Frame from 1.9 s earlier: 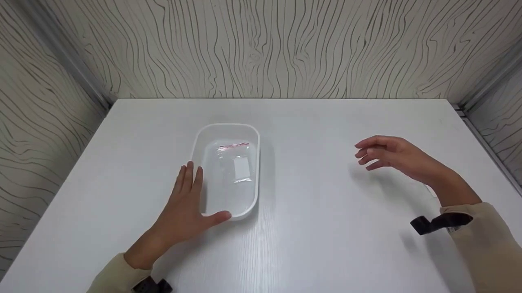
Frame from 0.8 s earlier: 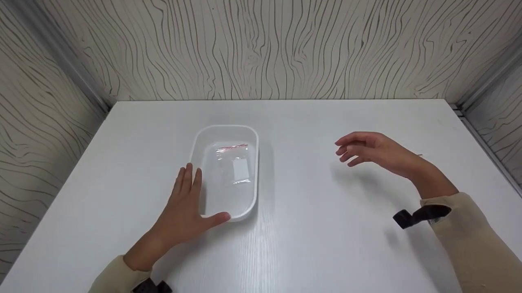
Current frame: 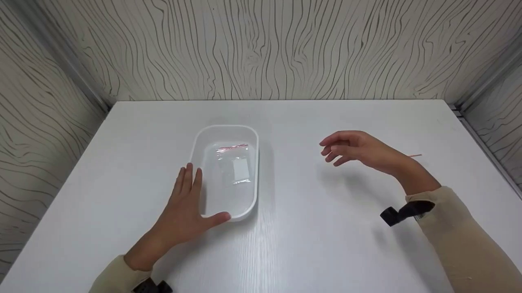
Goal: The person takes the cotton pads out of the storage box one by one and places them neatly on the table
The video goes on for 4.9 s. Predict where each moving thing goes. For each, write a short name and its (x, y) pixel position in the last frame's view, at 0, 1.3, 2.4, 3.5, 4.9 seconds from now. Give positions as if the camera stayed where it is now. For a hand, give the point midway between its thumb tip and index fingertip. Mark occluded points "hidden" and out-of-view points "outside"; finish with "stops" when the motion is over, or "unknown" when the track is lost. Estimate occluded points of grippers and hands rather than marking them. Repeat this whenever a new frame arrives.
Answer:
right hand: (332, 156) (310, 160) (293, 158) (267, 154) (235, 145)

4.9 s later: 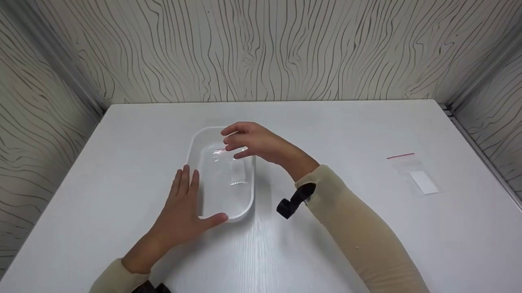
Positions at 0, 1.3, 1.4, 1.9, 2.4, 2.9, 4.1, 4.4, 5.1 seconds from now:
clear zip bag with white cotton pad: (231, 168) (231, 168) (231, 168) (231, 168) (227, 169) (224, 168) (220, 166) (215, 166) (214, 167)
right hand: (231, 146) (221, 145) (223, 148) (226, 150) (224, 163) (231, 170) (235, 160) (234, 165) (233, 166)

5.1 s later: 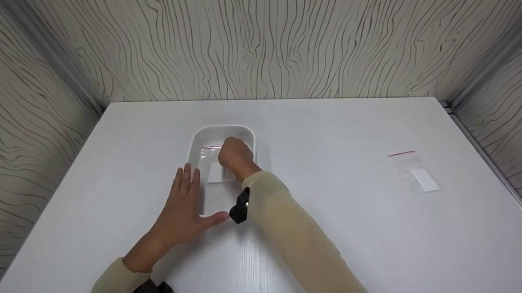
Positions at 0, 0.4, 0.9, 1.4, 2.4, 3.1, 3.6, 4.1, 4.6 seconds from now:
right hand: (233, 164) (231, 164) (228, 170) (227, 176) (230, 171) (232, 175) (234, 165) (234, 159) (232, 156)

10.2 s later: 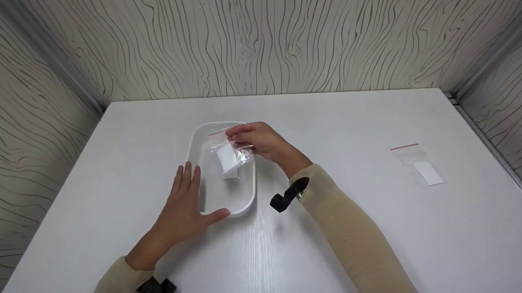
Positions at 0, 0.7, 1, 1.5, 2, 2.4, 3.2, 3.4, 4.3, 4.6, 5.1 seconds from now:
clear zip bag with white cotton pad: (232, 151) (246, 146) (252, 143) (258, 143) (267, 143) (274, 144) (296, 145) (302, 146) (329, 151) (337, 153) (352, 155)
right hand: (235, 144) (248, 140) (255, 136) (261, 137) (270, 137) (278, 138) (300, 140) (305, 140) (333, 146) (340, 148) (357, 152)

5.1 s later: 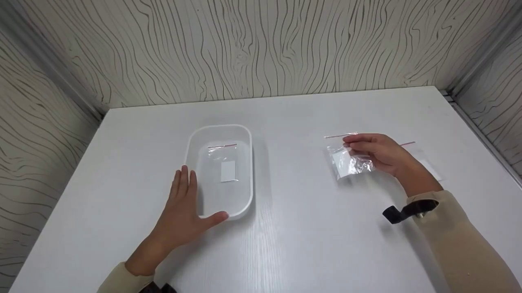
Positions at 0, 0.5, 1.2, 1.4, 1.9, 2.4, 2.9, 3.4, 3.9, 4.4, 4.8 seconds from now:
clear zip bag with white cotton pad: (349, 155) (360, 157) (371, 164) (372, 164) (375, 165) (374, 166) (373, 166) stops
right hand: (353, 151) (364, 153) (373, 157) (375, 156) (383, 153) (385, 148) (387, 152) (387, 157) (391, 156) (388, 155) (384, 153)

